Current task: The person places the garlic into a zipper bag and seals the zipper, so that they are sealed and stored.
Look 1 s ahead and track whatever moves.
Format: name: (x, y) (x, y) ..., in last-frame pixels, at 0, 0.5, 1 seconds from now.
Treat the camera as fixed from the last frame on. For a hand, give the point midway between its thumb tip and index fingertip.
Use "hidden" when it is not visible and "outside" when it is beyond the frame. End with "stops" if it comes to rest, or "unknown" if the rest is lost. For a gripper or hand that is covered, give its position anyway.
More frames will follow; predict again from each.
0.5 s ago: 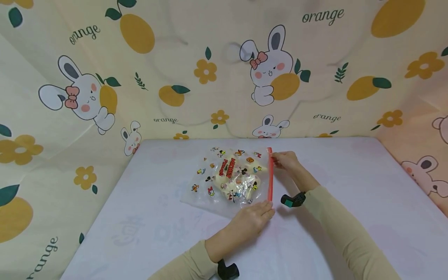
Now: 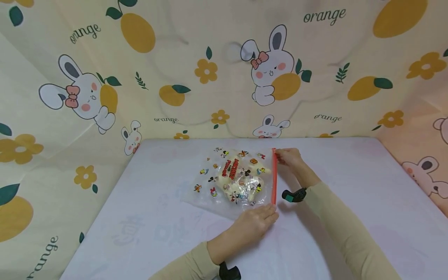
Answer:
left hand: (279, 217) (284, 212) (293, 213)

